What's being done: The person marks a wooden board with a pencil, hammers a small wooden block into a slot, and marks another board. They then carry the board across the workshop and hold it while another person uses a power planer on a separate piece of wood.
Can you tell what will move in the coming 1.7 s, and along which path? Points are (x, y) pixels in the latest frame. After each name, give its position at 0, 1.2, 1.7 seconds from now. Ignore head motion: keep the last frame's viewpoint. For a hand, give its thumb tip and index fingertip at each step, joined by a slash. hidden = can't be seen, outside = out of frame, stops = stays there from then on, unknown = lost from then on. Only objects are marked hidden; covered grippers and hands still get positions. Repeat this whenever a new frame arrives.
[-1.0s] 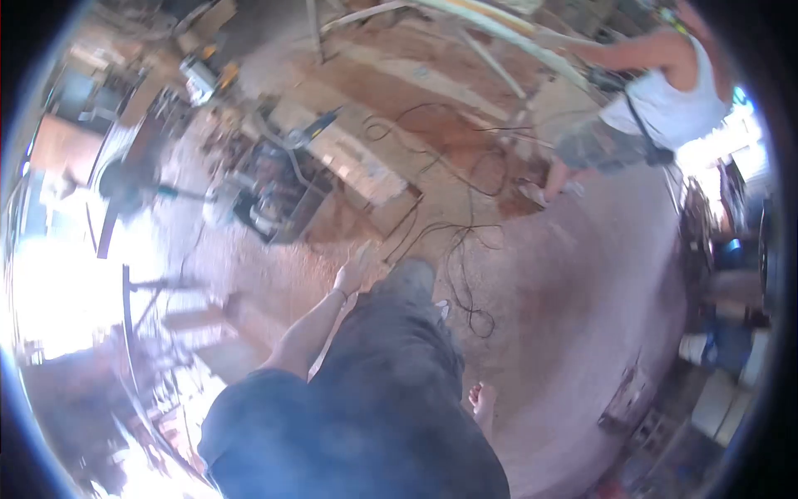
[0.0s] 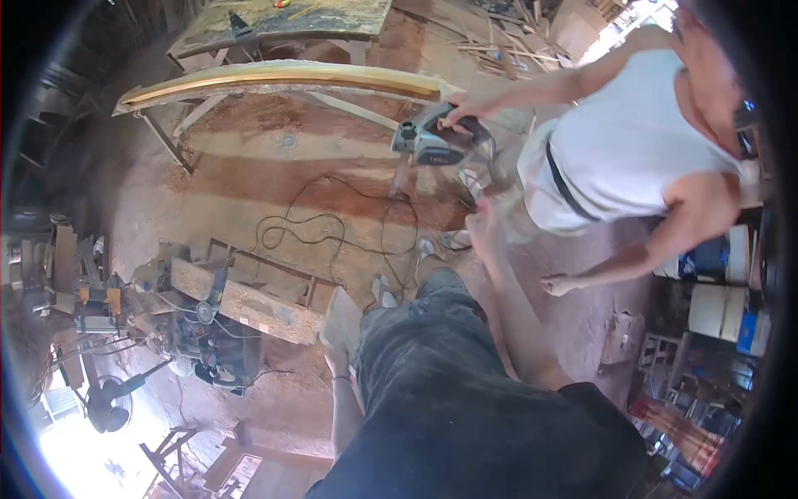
small pale wooden board: (340, 321) (264, 245) (160, 182)
teal and gray power planer: (436, 138) (332, 106) (177, 76)
left hand: (341, 343)/(339, 342) (271, 244)/(273, 246) (163, 187)/(163, 190)
right hand: (470, 216)/(480, 202) (347, 108)/(356, 99) (184, 75)/(192, 68)

